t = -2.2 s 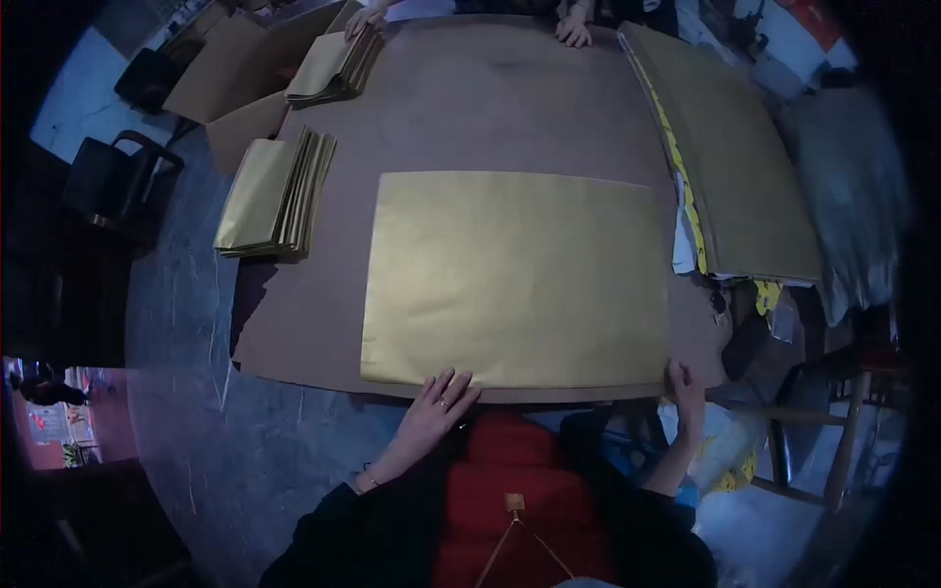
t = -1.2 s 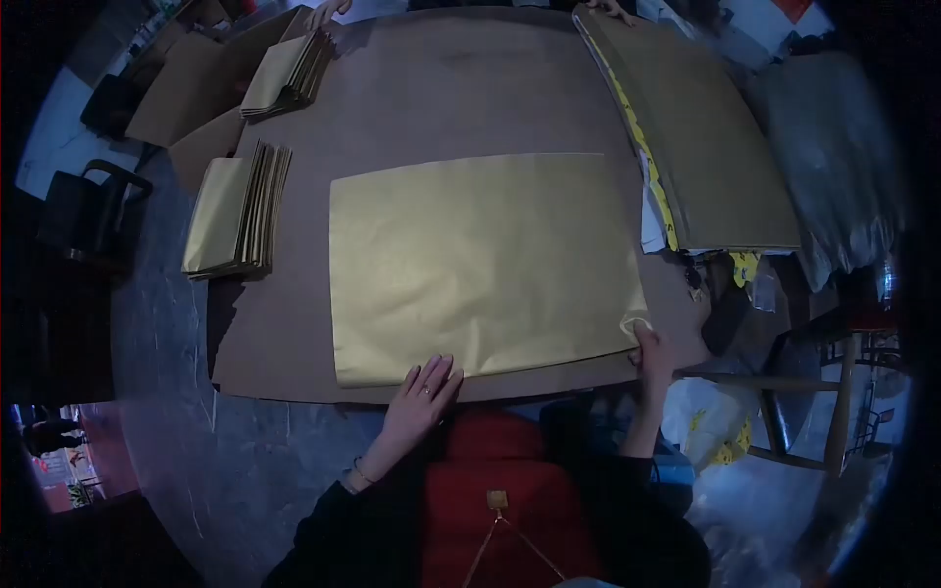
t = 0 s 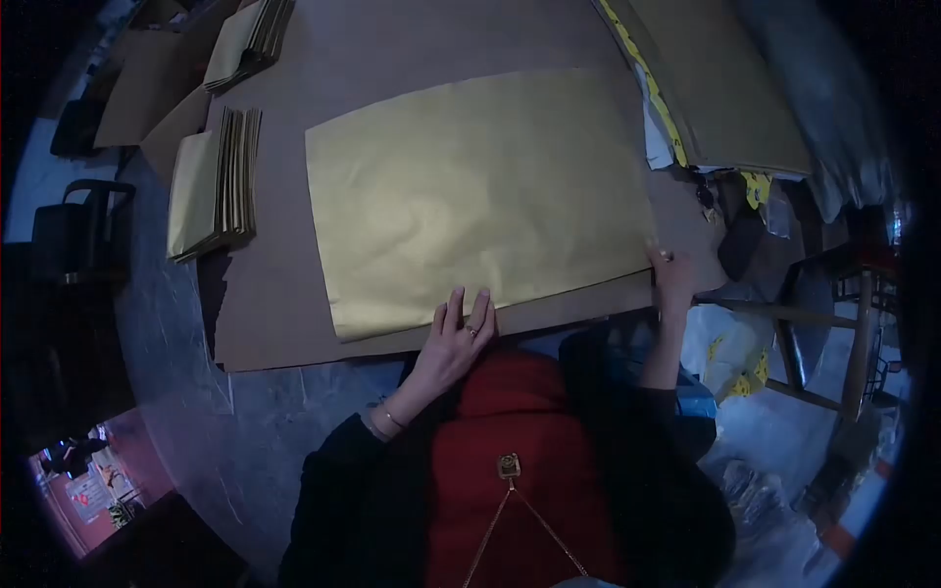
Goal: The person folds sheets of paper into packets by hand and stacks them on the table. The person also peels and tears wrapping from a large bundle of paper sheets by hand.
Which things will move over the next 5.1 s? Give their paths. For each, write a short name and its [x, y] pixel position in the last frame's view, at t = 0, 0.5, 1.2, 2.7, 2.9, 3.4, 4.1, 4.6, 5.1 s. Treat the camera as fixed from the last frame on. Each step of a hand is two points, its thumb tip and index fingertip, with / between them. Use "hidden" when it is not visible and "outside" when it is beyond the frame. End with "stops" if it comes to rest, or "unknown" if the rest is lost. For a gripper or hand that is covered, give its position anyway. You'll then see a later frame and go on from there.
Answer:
gold paper sheet: [482, 194] [485, 194] [498, 201] [485, 192] [478, 196] [455, 203] [468, 189] [472, 183] [450, 185]
left hand: [471, 334]/[490, 304] [486, 316]/[525, 295] [482, 315]/[517, 294] [486, 316]/[521, 292] [495, 323]/[518, 292] [510, 327]/[528, 292] [520, 347]/[528, 321] [480, 331]/[479, 295] [472, 343]/[469, 309]
right hand: [651, 245]/[664, 259] [654, 248]/[668, 260] [527, 342]/[540, 296] [661, 239]/[666, 250] [669, 254]/[661, 241] [639, 229]/[619, 224] [513, 264]/[518, 218] [499, 257]/[511, 258] [402, 262]/[393, 232]

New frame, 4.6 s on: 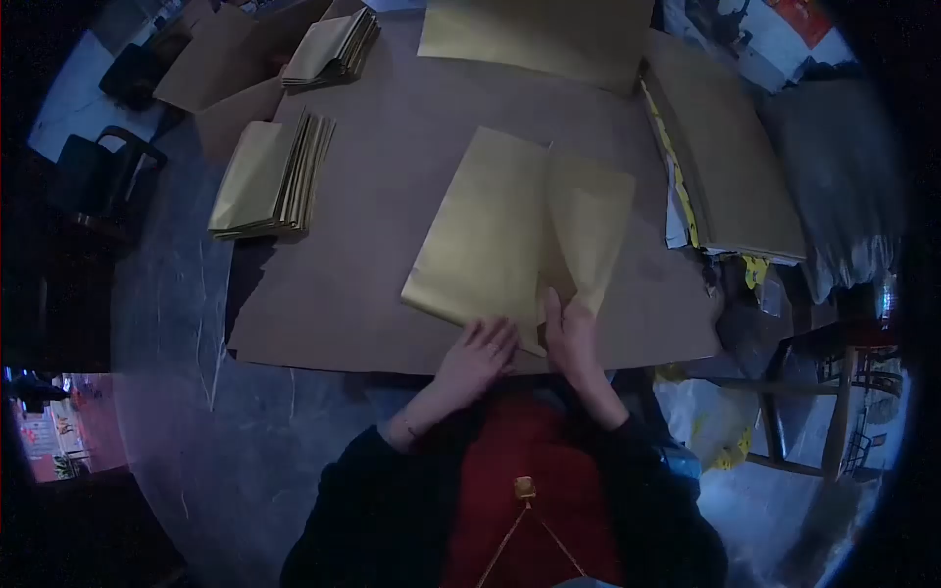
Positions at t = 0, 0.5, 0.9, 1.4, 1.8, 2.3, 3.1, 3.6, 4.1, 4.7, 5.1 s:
gold paper sheet: [526, 235] [509, 233] stops
left hand: [509, 367]/[515, 334] [499, 377]/[501, 346] [501, 377]/[499, 346] [500, 377]/[499, 348] [502, 377]/[501, 348] [499, 378]/[498, 352] [486, 377]/[494, 352] [439, 352]/[437, 337] [409, 314]/[394, 293] [406, 317]/[403, 294] [409, 319]/[408, 302]
right hand: [540, 302]/[546, 306] [455, 291]/[451, 263] [444, 292]/[437, 264] [439, 297]/[430, 269] [437, 295]/[428, 267] [424, 313]/[426, 266] stops

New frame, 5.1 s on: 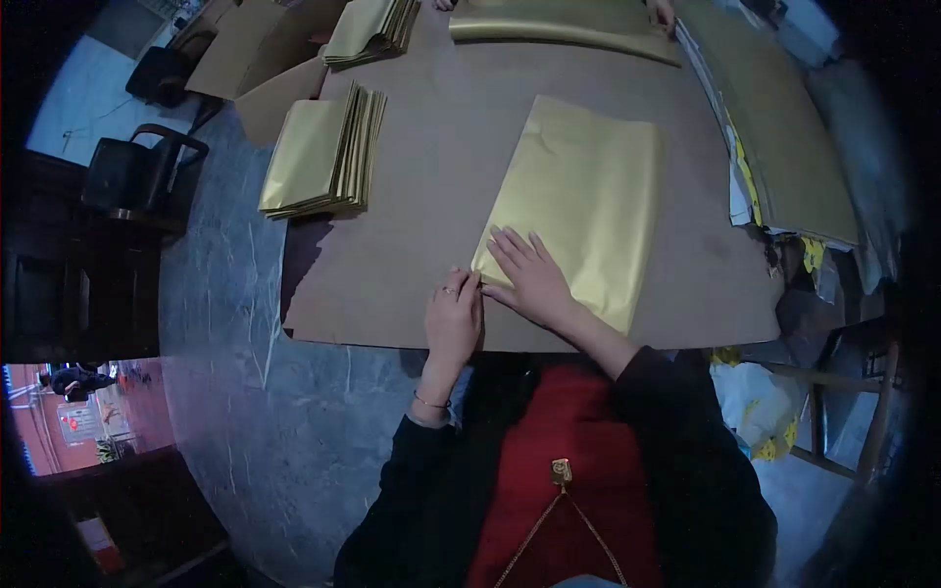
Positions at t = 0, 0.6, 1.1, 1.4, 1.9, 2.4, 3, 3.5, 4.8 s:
left hand: [476, 293]/[475, 277] [484, 282]/[484, 273] [495, 281]/[498, 263] [515, 290]/[498, 254] [540, 291]/[497, 251] stops
right hand: [486, 290]/[493, 240] [486, 292]/[495, 241] [498, 277]/[499, 238] [516, 276]/[520, 238] [563, 276]/[574, 237] [567, 276]/[586, 237] [606, 244]/[621, 207] [623, 198]/[633, 169] unknown

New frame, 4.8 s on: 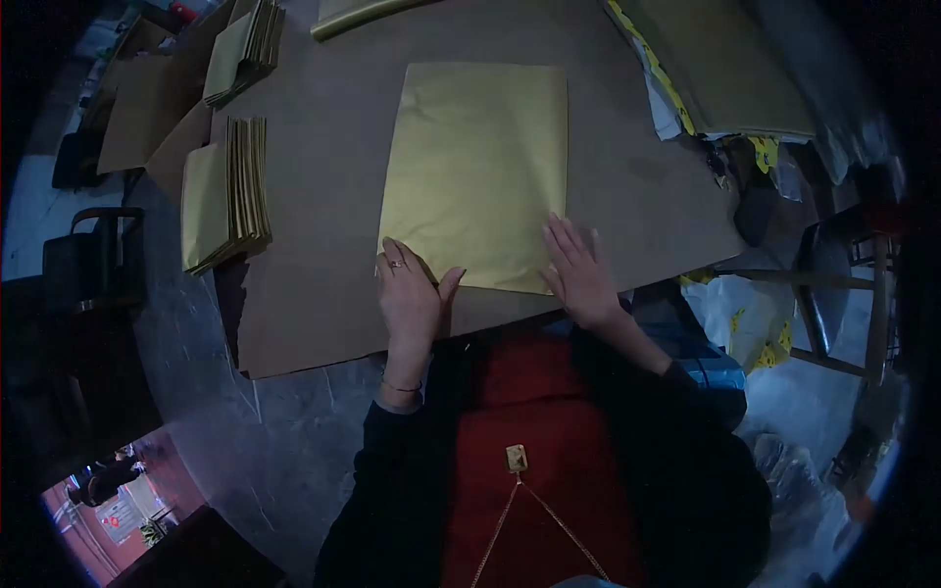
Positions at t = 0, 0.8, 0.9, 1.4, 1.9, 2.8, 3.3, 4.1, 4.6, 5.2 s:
gold paper sheet: [476, 172] [478, 172] [478, 171] [490, 166] [494, 170] [494, 170] [494, 170] [494, 182] [487, 215] [469, 184]
left hand: [458, 271]/[392, 242] [425, 291]/[409, 248] [430, 292]/[414, 248] [433, 283]/[431, 254] [433, 282]/[432, 271] [433, 284]/[434, 272] [432, 294]/[429, 275] [414, 304]/[428, 283] [424, 343]/[433, 330] [408, 279]/[402, 268]

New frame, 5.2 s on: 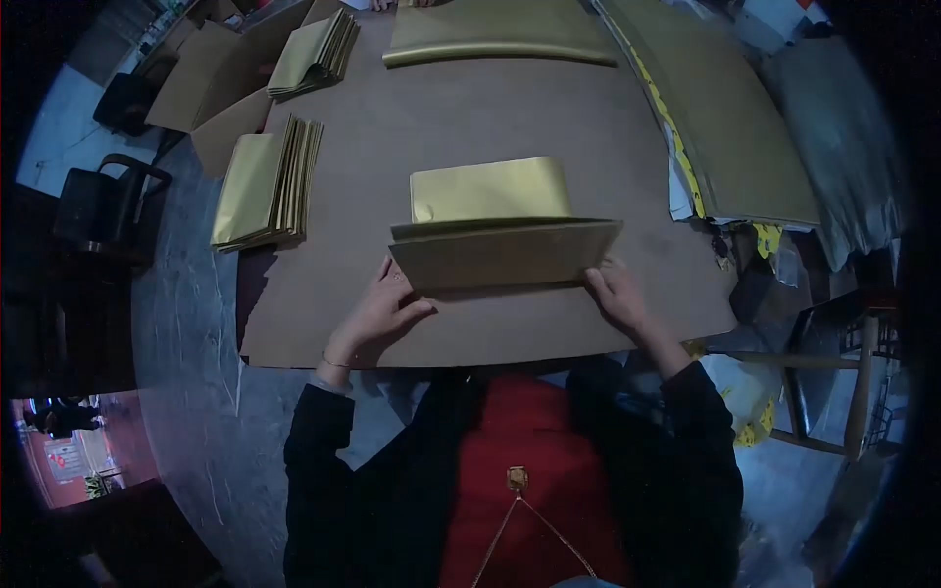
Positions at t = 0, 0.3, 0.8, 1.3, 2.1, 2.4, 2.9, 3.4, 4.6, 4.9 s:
left hand: [430, 305]/[425, 295] [422, 269]/[423, 272] [429, 271]/[419, 282] [430, 267]/[418, 283] [456, 265]/[433, 238] unknown
right hand: [587, 272]/[587, 279] [575, 224]/[574, 231] [573, 218]/[580, 231] [572, 217]/[580, 230] [574, 227]/[580, 236] [573, 224]/[578, 232] [572, 221]/[580, 234] [571, 225]/[585, 219] [497, 217]/[503, 188] [528, 213]/[538, 185]

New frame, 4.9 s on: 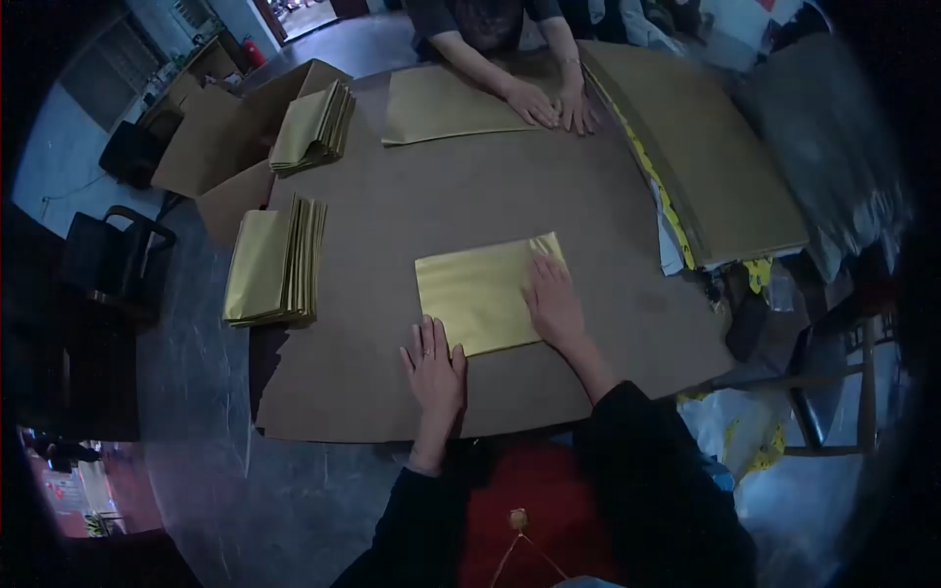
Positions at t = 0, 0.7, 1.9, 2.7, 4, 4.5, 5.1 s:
gold paper sheet: [493, 295] [490, 296] [500, 293] [494, 296] [500, 294] [501, 306] [490, 328]
left hand: [456, 347]/[434, 322] [539, 357]/[521, 320] [473, 371]/[460, 341] [488, 344]/[469, 314] [459, 295]/[430, 270] [494, 360]/[491, 350] [451, 374]/[465, 379]
right hand: [526, 289]/[534, 259] [533, 284]/[545, 252] [450, 341]/[446, 302] [531, 279]/[540, 250] [555, 228]/[551, 220] [568, 273]/[580, 273] [553, 369]/[556, 370]

